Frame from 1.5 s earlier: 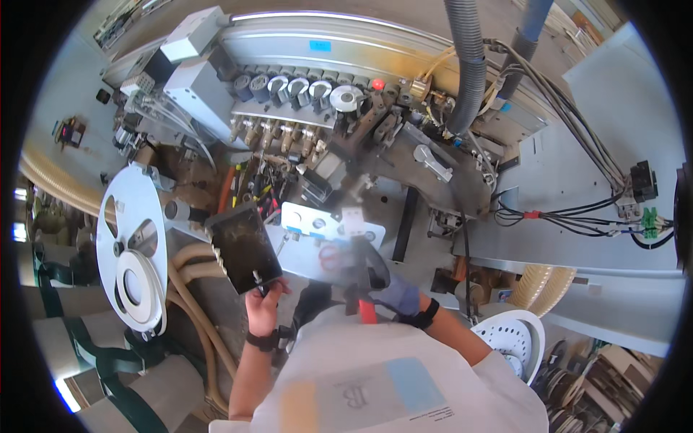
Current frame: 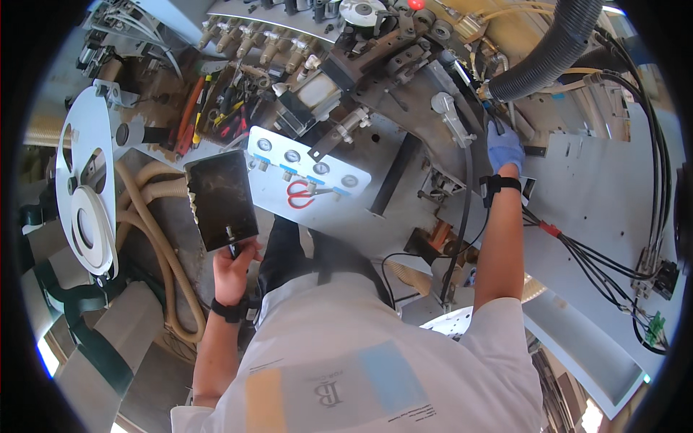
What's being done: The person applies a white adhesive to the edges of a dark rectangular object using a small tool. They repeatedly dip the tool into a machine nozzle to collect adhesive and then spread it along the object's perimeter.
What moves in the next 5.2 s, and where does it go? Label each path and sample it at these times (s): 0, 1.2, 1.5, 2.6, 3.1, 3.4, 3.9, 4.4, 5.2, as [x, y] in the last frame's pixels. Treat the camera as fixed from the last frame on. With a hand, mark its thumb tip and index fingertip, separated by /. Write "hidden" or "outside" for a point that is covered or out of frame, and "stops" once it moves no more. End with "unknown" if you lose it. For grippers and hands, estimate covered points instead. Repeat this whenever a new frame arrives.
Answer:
dark rectangular metal scoop tray: [222, 200] [247, 188] [248, 186] [245, 192] [237, 200] [274, 189] [327, 240] [319, 268] [301, 260]
flat metal glue spatula: [480, 100] [476, 108] [474, 110] [470, 108] [466, 98] [464, 130] [428, 181] [418, 205] [411, 210]
left hand: [250, 248]/[256, 238] [266, 241]/[273, 234] [267, 237]/[273, 231] [267, 247]/[273, 238] [260, 258]/[265, 253] [273, 249]/[262, 251] [282, 266]/[297, 297] [271, 295]/[286, 321] [272, 300]/[274, 305]
right hand: [490, 122]/[495, 121] [487, 127]/[486, 127] [482, 128]/[483, 125] [474, 121]/[475, 119] [480, 120]/[484, 118] [482, 166]/[478, 154] [440, 217]/[431, 196] [432, 236]/[433, 207] [449, 237]/[447, 216]

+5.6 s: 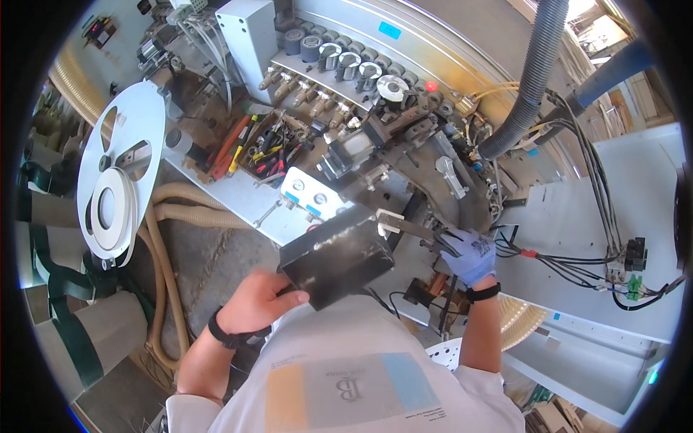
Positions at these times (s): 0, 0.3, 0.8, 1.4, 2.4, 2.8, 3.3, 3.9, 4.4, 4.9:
dark rectangular metal scoop tray: [337, 258] [312, 223] [326, 224] [323, 223] [272, 220] [303, 234] [305, 226] [314, 218] [316, 221] [306, 231]
flat metal glue spatula: [420, 233] [427, 236] [419, 244] [418, 243] [469, 204] [469, 164] [467, 167] [462, 171] [460, 168] [456, 159]
left hand: [305, 297]/[281, 303] [293, 272]/[271, 277] [303, 271]/[277, 275] [302, 271]/[277, 275] [260, 254]/[264, 271] [288, 264]/[285, 281] [288, 251]/[285, 268] [299, 242]/[297, 258] [301, 247]/[298, 264] [289, 262]/[286, 279]
right hand: [447, 255]/[447, 238] [452, 266]/[455, 247] [451, 266]/[455, 254] [450, 265]/[452, 252] [473, 223]/[478, 216] [478, 183]/[481, 181] [475, 184]/[475, 183] [471, 190]/[472, 190] [467, 187]/[470, 188] [465, 171]/[466, 169]

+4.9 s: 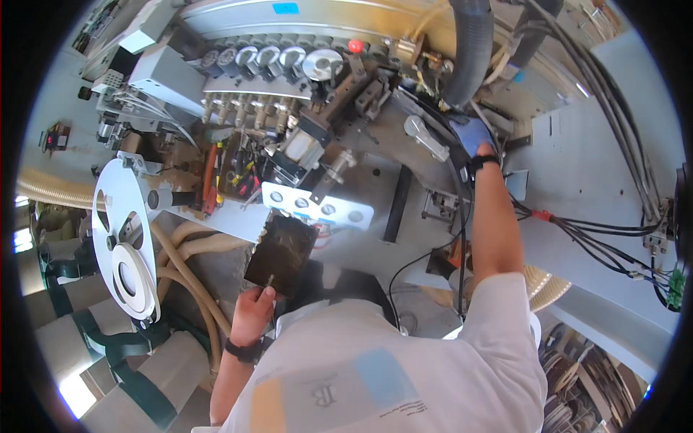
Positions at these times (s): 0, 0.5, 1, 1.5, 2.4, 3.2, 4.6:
dark rectangular metal scoop tray: [281, 252] [297, 247] [311, 262] [308, 277] [293, 273] [266, 252] [273, 259]
flat metal glue spatula: [435, 110] [433, 170] [407, 207] [405, 224] [404, 226] [401, 240] [451, 109]
left hand: [272, 289]/[277, 303] [280, 286]/[288, 300] [285, 286]/[303, 309] [274, 301]/[293, 322] [272, 306]/[281, 321] [260, 307]/[249, 310] [265, 299]/[271, 312]
right hand: [448, 121]/[451, 118] [449, 198]/[447, 186] [427, 235]/[422, 218] [428, 246]/[424, 222] [439, 244]/[432, 225] [447, 256]/[440, 240] [466, 128]/[472, 126]

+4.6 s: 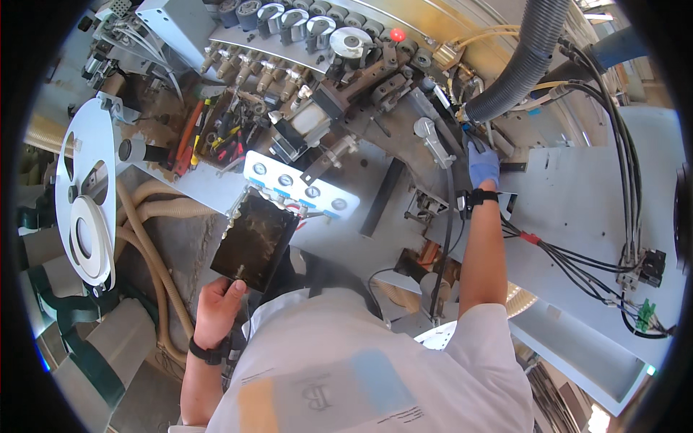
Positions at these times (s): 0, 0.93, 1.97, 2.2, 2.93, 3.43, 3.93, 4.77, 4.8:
dark rectangular metal scoop tray: [254, 238] [275, 217] [270, 235] [268, 240] [297, 247] [287, 247] [287, 242] [262, 213] [265, 213]
flat metal glue spatula: [457, 120] [452, 129] [444, 119] [449, 118] [416, 211] [409, 219] [413, 223] [419, 228] [417, 229]
left hand: [241, 282]/[245, 297] [254, 250]/[256, 268] [252, 273]/[256, 290] [247, 279]/[253, 295] [260, 276]/[274, 301] [249, 274]/[265, 302] [248, 274]/[260, 300] [250, 278]/[228, 284] [253, 279]/[230, 285]
right hand: [468, 142]/[472, 141] [464, 150]/[467, 153] [451, 135]/[458, 137] [463, 142]/[466, 138] [432, 241]/[429, 223] [431, 250]/[432, 225] [434, 249]/[434, 225] [448, 257]/[454, 241] [448, 258]/[454, 242]

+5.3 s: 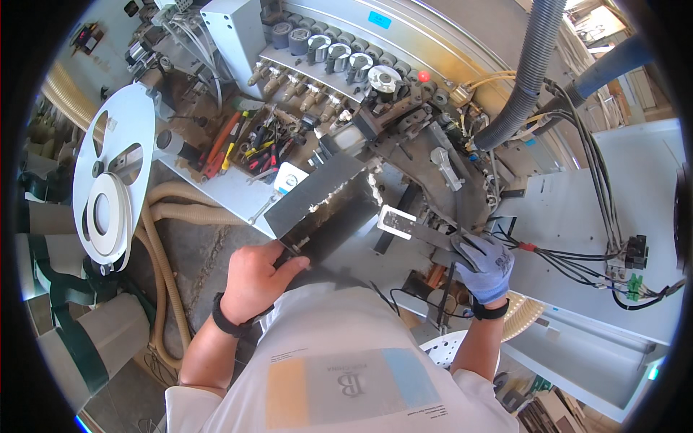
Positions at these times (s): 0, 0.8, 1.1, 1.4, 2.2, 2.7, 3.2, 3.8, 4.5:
dark rectangular metal scoop tray: [324, 208] [325, 217] [332, 228] [269, 217] [296, 223] [302, 219] [303, 220] [308, 222] [303, 216]
flat metal glue spatula: [429, 235] [420, 230] [430, 208] [473, 176] [467, 160] [467, 161] [462, 161] [461, 162] [465, 157]
left hand: [303, 263]/[277, 269] [305, 272]/[281, 274] [304, 280]/[282, 286] [259, 257]/[256, 274] [282, 253]/[278, 269] [287, 247]/[284, 263] [289, 247]/[288, 263] stops
right hand: [457, 260]/[461, 245] [448, 255]/[450, 238] [451, 237]/[456, 221] [480, 197]/[487, 192] [477, 177]/[479, 180] [478, 179]/[481, 180] [474, 180]/[475, 183] [471, 178]/[471, 179] [479, 180]/[480, 172]

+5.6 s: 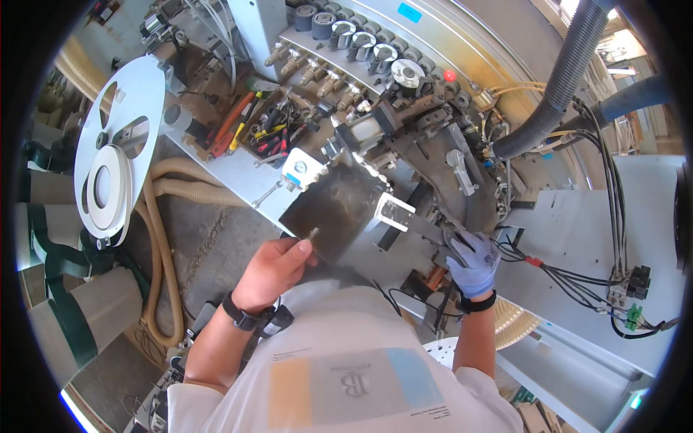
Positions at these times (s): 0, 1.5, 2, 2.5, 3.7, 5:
dark rectangular metal scoop tray: [332, 210] [355, 168] [339, 184] [284, 198] [309, 194] [308, 191]
flat metal glue spatula: [424, 227] [408, 240] [422, 223] [483, 162] [479, 164] [474, 167]
left hand: [306, 241]/[313, 263] [345, 226]/[328, 234] [315, 240]/[315, 252] [274, 238]/[277, 252] [296, 226]/[296, 243] [294, 222]/[297, 239]
right hand: [446, 254]/[450, 240] [419, 273]/[414, 252] [433, 254]/[437, 237] [490, 185]/[493, 179] [486, 182]/[485, 188] [480, 177]/[484, 182]

